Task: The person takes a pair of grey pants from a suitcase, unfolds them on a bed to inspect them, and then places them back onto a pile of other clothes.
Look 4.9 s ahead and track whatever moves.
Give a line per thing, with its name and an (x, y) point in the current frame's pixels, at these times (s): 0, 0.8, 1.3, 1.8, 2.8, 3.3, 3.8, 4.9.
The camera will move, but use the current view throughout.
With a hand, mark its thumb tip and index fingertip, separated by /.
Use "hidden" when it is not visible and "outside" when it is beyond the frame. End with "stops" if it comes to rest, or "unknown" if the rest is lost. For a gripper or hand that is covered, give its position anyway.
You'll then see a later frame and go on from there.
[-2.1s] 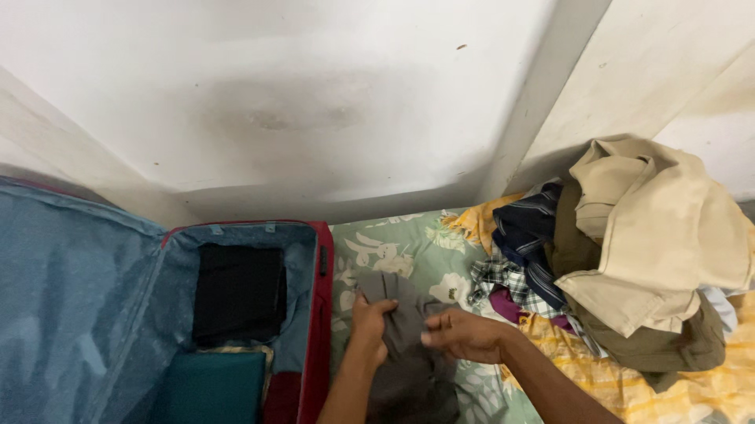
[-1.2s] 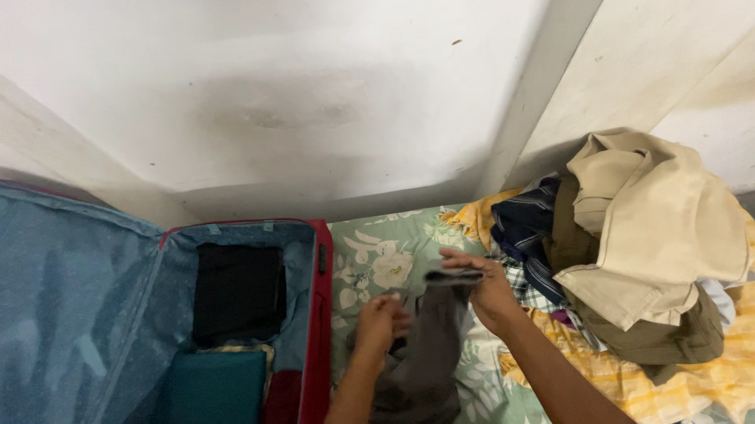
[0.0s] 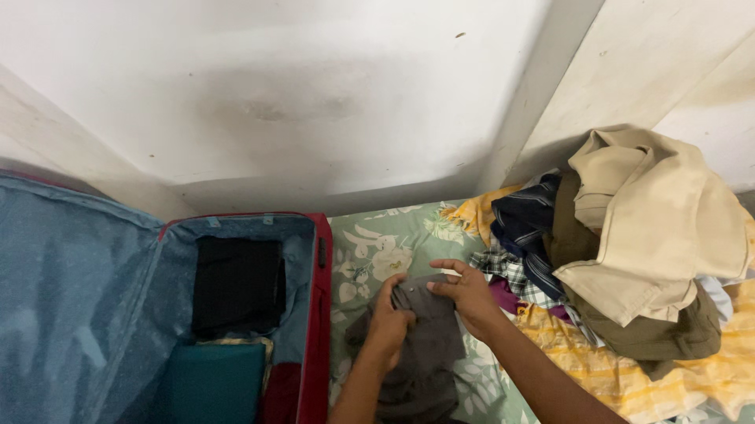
left hand: (414, 320)/(405, 276) (409, 304)/(411, 299) (406, 308)/(403, 298) (415, 319)/(419, 291) (415, 320)/(416, 317) (413, 306)/(410, 300) (424, 302)/(416, 303) (412, 291)/(401, 291)
right hand: (431, 287)/(430, 264) (423, 305)/(420, 298) (425, 309)/(421, 301) (432, 307)/(427, 302) (433, 325)/(424, 321) (423, 313)/(426, 315) (423, 305)/(429, 311) (444, 285)/(442, 294)

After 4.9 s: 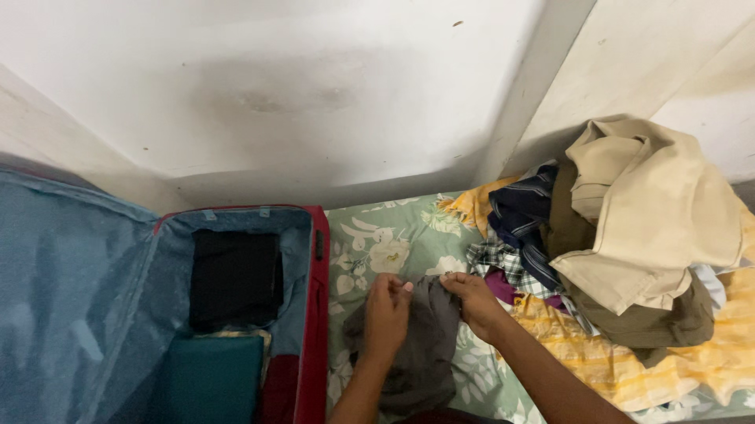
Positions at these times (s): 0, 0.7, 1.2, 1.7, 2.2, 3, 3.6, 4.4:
grey buttoned garment: (418, 345) (416, 342) (419, 347) (418, 342) (418, 344) (414, 343) (417, 329) (425, 290)
left hand: (411, 284)/(400, 285) (406, 296)/(398, 292) (435, 304)/(421, 305) (410, 295)/(410, 307) (414, 304)/(412, 300) (402, 303)/(404, 297) (383, 296)/(377, 278) (395, 310)/(395, 300)
right hand: (443, 279)/(441, 287) (428, 298)/(431, 272) (433, 291)/(432, 271) (424, 297)/(422, 294) (425, 314)/(426, 311) (421, 314)/(409, 314) (444, 267)/(440, 248) (531, 152)/(512, 160)

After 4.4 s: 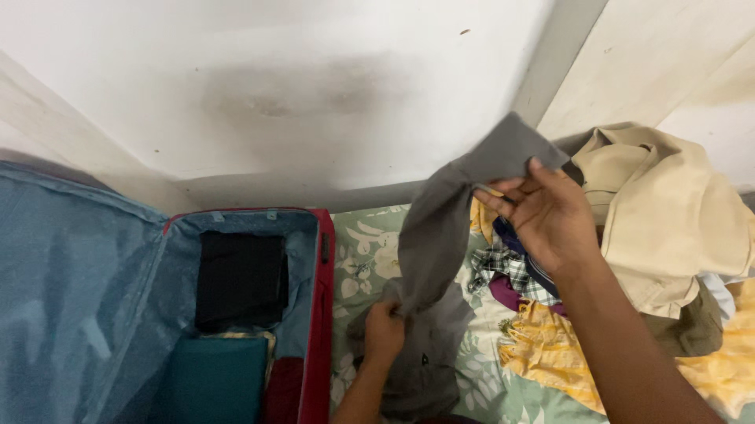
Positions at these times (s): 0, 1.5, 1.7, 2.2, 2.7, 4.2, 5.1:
grey buttoned garment: (429, 294) (443, 310) (450, 313) (423, 332) (422, 330) (435, 305) (444, 305)
left hand: (398, 314)/(399, 304) (414, 335)/(411, 299) (413, 332)/(406, 312) (393, 267)/(378, 266) (377, 267)/(375, 261) (421, 321)/(398, 283) (415, 379)/(388, 363)
right hand: (538, 159)/(518, 166) (464, 256)/(450, 238) (458, 252)/(446, 236) (432, 328)/(437, 319) (435, 305)/(431, 304) (458, 248)/(452, 249) (496, 239)/(491, 222)

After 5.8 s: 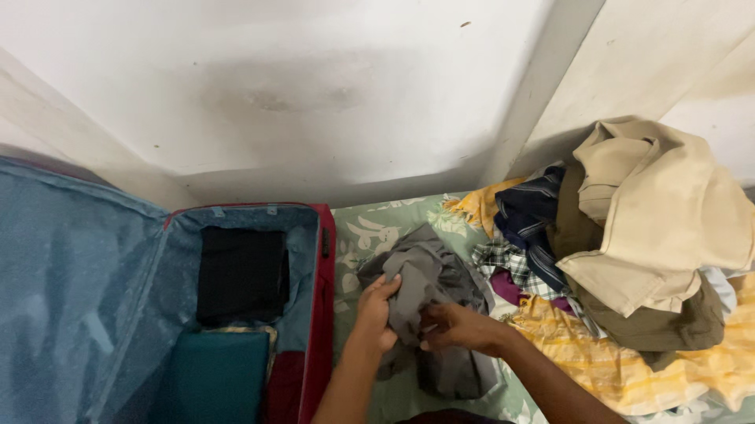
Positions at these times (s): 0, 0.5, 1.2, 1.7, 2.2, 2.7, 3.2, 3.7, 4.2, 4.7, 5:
left hand: (397, 274)/(402, 270) (377, 270)/(379, 264) (433, 315)/(434, 313) (415, 298)/(406, 277) (418, 308)/(373, 281) (417, 305)/(377, 279) (414, 299)/(407, 287) (419, 302)/(416, 296) (420, 303)/(420, 298) (421, 302)/(419, 295) (402, 299)/(405, 295)
right hand: (426, 343)/(419, 321) (425, 350)/(447, 346) (463, 268)/(457, 273) (433, 302)/(438, 286) (436, 296)/(439, 274) (423, 315)/(430, 297) (430, 304)/(432, 299) (428, 303)/(431, 305) (431, 299)/(430, 300) (442, 293)/(443, 293) (450, 304)/(444, 287)

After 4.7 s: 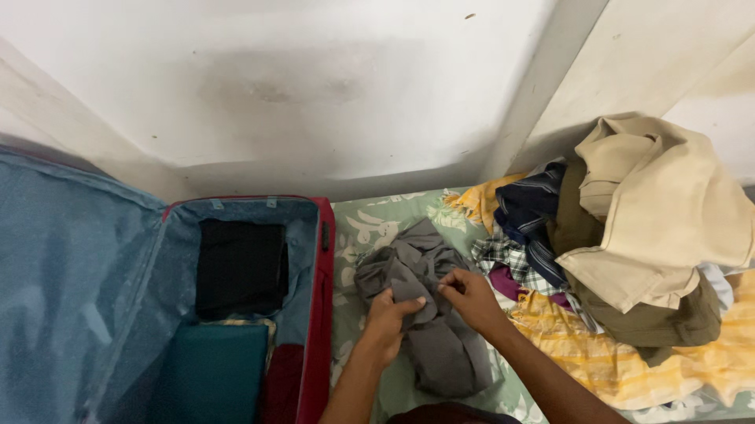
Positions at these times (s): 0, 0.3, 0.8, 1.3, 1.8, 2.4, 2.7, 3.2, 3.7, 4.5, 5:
grey buttoned garment: (429, 309) (429, 307) (428, 307) (430, 307) (428, 307) (427, 306) (428, 307) (428, 306) (423, 306) (439, 305) (452, 308)
left hand: (422, 299)/(420, 291) (403, 296)/(406, 292) (406, 319)/(378, 277) (420, 302)/(411, 297) (423, 311)/(417, 298) (421, 309)/(408, 298) (424, 305)/(412, 296) (429, 329)/(425, 319) (406, 301)/(422, 322) (371, 283)/(379, 283) (447, 322)/(454, 317)
right hand: (443, 290)/(444, 290) (451, 300)/(445, 284) (434, 298)/(434, 290) (433, 299)/(434, 301) (426, 311)/(428, 308) (429, 304)/(430, 308) (440, 296)/(439, 302) (446, 298)/(445, 288) (439, 310)/(427, 294) (522, 366)/(500, 347) (500, 305)/(499, 292)

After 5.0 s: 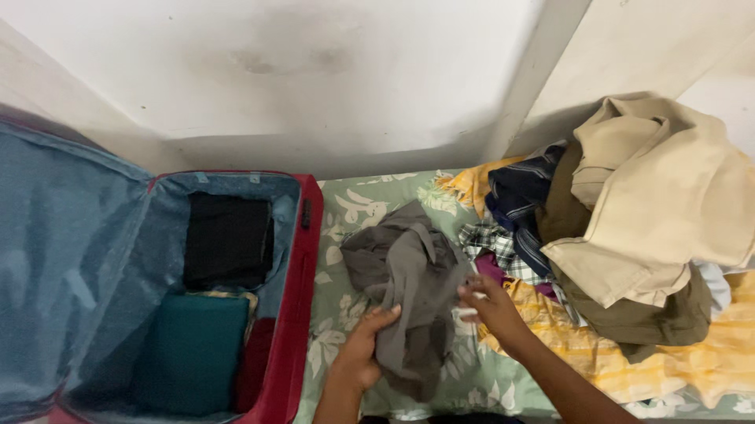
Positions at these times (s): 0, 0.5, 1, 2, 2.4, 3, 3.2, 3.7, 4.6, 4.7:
grey buttoned garment: (410, 294) (405, 299) (389, 300) (384, 294) (385, 290) (378, 300) (381, 300) (368, 295) (374, 278) (376, 279)
left hand: (395, 308)/(407, 303) (391, 344)/(406, 342) (347, 296)/(346, 283) (376, 251)/(370, 276) (352, 267)/(361, 273) (363, 289)/(388, 258) (357, 296)/(390, 276) (321, 273)/(354, 224) (330, 240)/(331, 233) (346, 271)/(333, 248)
right hand: (462, 294)/(466, 280) (454, 299)/(455, 297) (421, 257)/(427, 245) (370, 290)/(376, 302) (347, 332)/(357, 345) (407, 286)/(396, 269) (427, 261)/(417, 219) (416, 264)/(422, 251) (461, 181)/(471, 173) (468, 173)/(480, 172)

